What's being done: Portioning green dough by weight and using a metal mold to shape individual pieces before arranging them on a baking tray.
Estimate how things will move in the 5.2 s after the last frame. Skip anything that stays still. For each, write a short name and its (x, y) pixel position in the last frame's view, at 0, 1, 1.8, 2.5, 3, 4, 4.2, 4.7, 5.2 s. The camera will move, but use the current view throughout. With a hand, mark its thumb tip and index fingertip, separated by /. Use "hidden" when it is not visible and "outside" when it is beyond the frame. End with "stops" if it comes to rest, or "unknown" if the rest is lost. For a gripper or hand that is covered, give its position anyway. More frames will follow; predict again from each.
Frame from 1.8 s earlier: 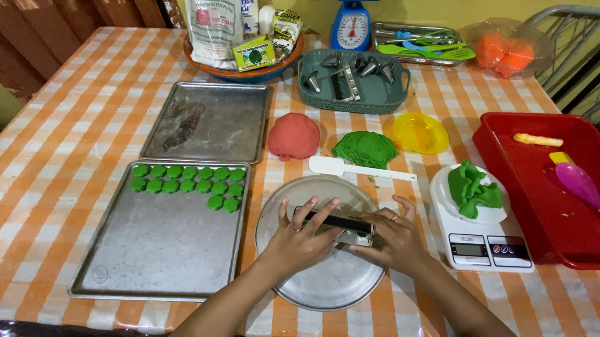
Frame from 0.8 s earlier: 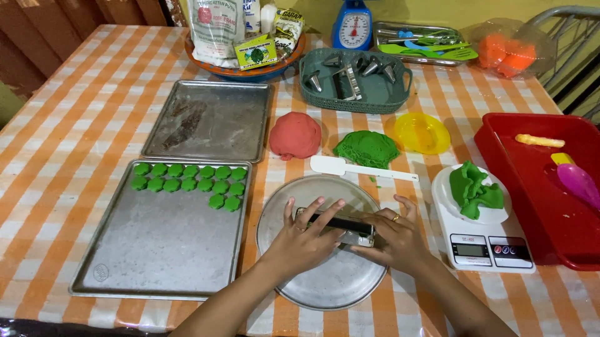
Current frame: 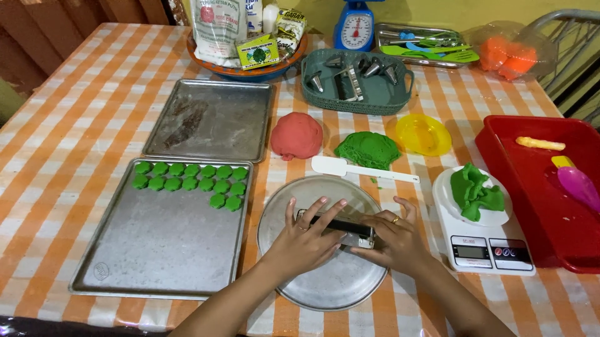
metal mold with black handle: (339, 229) (339, 231) (343, 231) (360, 202) (377, 186) (381, 195) (382, 197) (402, 200) (404, 204)
left hand: (342, 241)/(338, 236) (341, 245)/(345, 230) (340, 244)/(337, 238) (341, 245)/(345, 220) (335, 245)/(332, 219) (334, 246)/(330, 226) (333, 246)/(330, 226) (335, 246)/(336, 224) (335, 247)/(337, 229)
right hand: (348, 245)/(360, 225) (348, 251)/(359, 225) (348, 250)/(360, 224) (370, 229)/(387, 208) (385, 206)/(403, 189) (384, 219)/(408, 199) (394, 204)/(396, 191) (404, 213)/(414, 197) (397, 201)/(412, 191)

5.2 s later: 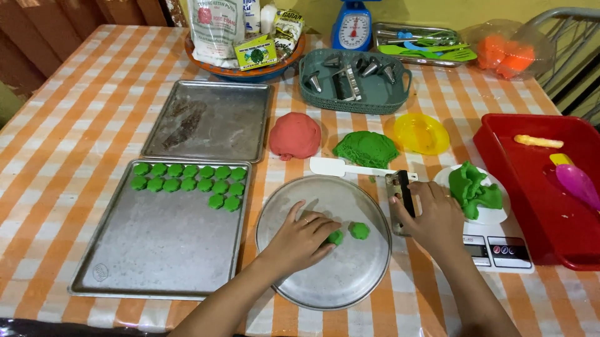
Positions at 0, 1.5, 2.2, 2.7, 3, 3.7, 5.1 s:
green flower-shaped dough piece: (335, 238) (335, 238) (316, 240) (312, 239) (313, 237) (307, 226) (180, 195)
left hand: (334, 244)/(336, 227) (199, 190)/(196, 201) (204, 188)/(202, 205) (206, 191)/(197, 191) (209, 194)/(197, 191) (268, 202)/(272, 184) (186, 198)/(179, 188)
right hand: (396, 198)/(411, 188) (373, 215)/(375, 206) (304, 241)/(312, 224) (306, 244)/(311, 226) (310, 244)/(314, 226) (304, 235)/(302, 212) (300, 238)/(295, 237)

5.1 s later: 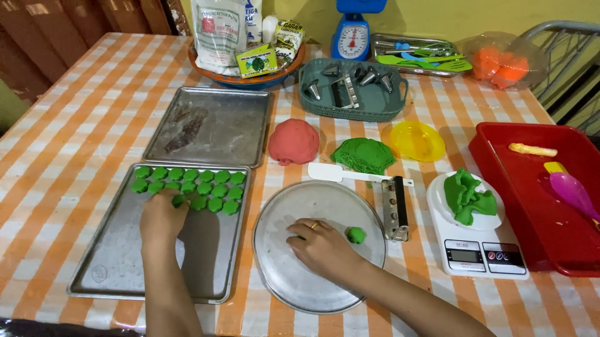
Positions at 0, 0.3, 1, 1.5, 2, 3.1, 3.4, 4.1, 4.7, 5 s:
green flower-shaped dough piece: hidden hidden hidden hidden hidden (294, 240) (253, 223) (173, 189) (166, 203) (161, 203)
left hand: (184, 203)/(178, 194) (183, 204)/(177, 193) (181, 208)/(181, 190) (185, 208)/(184, 192) (183, 209)/(184, 191) (278, 246)/(295, 220) (295, 249)/(300, 240) (181, 192)/(169, 183) (173, 206)/(162, 199) (167, 205)/(157, 197)
right hand: (296, 245)/(291, 243) (298, 245)/(293, 241) (297, 246)/(292, 241) (303, 238)/(298, 236) (304, 239)/(297, 237) (292, 241)/(294, 232) (290, 243)/(285, 236) (347, 243)/(348, 229) (356, 244)/(353, 237) (356, 244)/(353, 237)

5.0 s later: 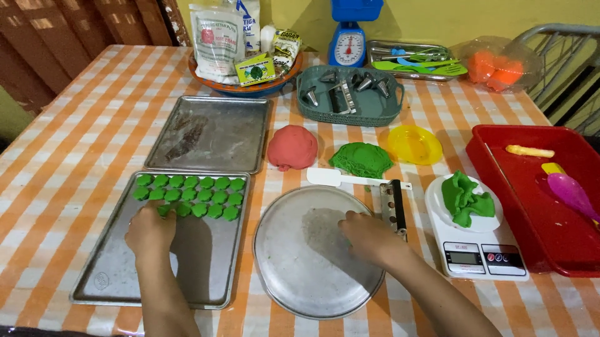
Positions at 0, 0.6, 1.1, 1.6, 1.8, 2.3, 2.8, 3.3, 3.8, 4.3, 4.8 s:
green flower-shaped dough piece: hidden hidden hidden hidden hidden (329, 234) (285, 246) (270, 231) (148, 205) (149, 210) (148, 210)
left hand: (170, 212)/(159, 205) (166, 212)/(161, 201) (168, 211)/(159, 205) (169, 209)/(161, 206) (170, 209)/(161, 207) (176, 191)/(172, 182) (276, 252)/(285, 215) (265, 241)/(272, 226) (156, 201)/(148, 199) (157, 203)/(151, 202) (151, 209)/(149, 202)
right hand: (356, 248)/(353, 240) (356, 249)/(352, 240) (357, 251)/(351, 237) (357, 252)/(351, 238) (353, 250)/(347, 238) (329, 237)/(327, 232) (290, 250)/(287, 245) (279, 263)/(280, 242) (284, 259)/(282, 246) (286, 259)/(285, 249) (286, 258)/(286, 250)

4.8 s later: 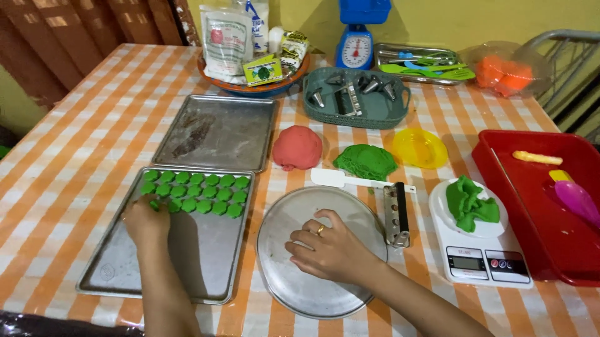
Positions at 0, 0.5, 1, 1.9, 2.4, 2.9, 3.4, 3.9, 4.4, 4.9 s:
metal mold with black handle: (397, 215) (397, 215) (397, 215) (397, 215) (397, 215) (397, 215) (397, 215) (408, 221) (417, 220) (414, 218)
crumpled lump of green dough: (471, 204) (471, 204) (471, 204) (471, 204) (471, 204) (471, 204) (471, 204) (471, 204) (471, 204) (461, 194)
left hand: (159, 204)/(157, 197) (162, 197)/(158, 197) (165, 200)/(157, 196) (216, 194)/(188, 179) (235, 197)/(218, 176) (253, 205)/(243, 181) (260, 202)/(247, 180) (321, 248)/(324, 207) (322, 246)/(324, 216) (313, 242)/(314, 219)
right hand: (290, 256)/(291, 247) (290, 255)/(292, 249) (290, 255)/(294, 249) (290, 255)/(296, 249) (290, 256)/(298, 251) (291, 254)/(298, 249) (306, 230)/(312, 221) (385, 199)/(394, 183) (392, 206)/(387, 187) (442, 186)/(460, 170)

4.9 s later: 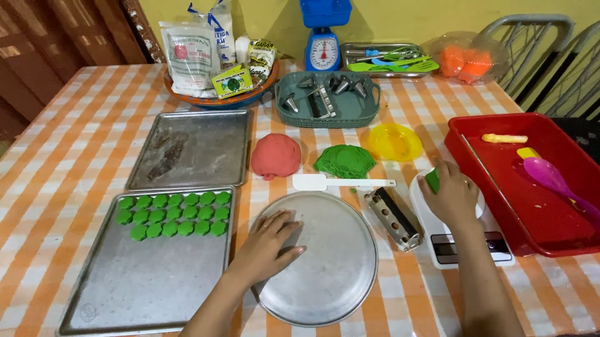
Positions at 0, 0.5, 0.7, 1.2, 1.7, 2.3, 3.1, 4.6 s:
crumpled lump of green dough: (439, 183) (437, 182) (437, 181) (442, 180) (378, 234) (301, 241) (271, 229) (275, 229)
left hand: (302, 248)/(301, 225) (302, 249)/(300, 226) (302, 249)/(300, 226) (301, 249)/(300, 226) (327, 256)/(331, 217) (309, 235)/(316, 215) (266, 205)/(271, 213) (270, 207)/(275, 215)
right hand: (420, 177)/(435, 158) (423, 181)/(438, 165) (424, 179)/(438, 167) (425, 179)/(444, 165) (371, 231)/(373, 218) (340, 258)/(336, 220) (430, 217)/(445, 189) (445, 250)/(455, 228)

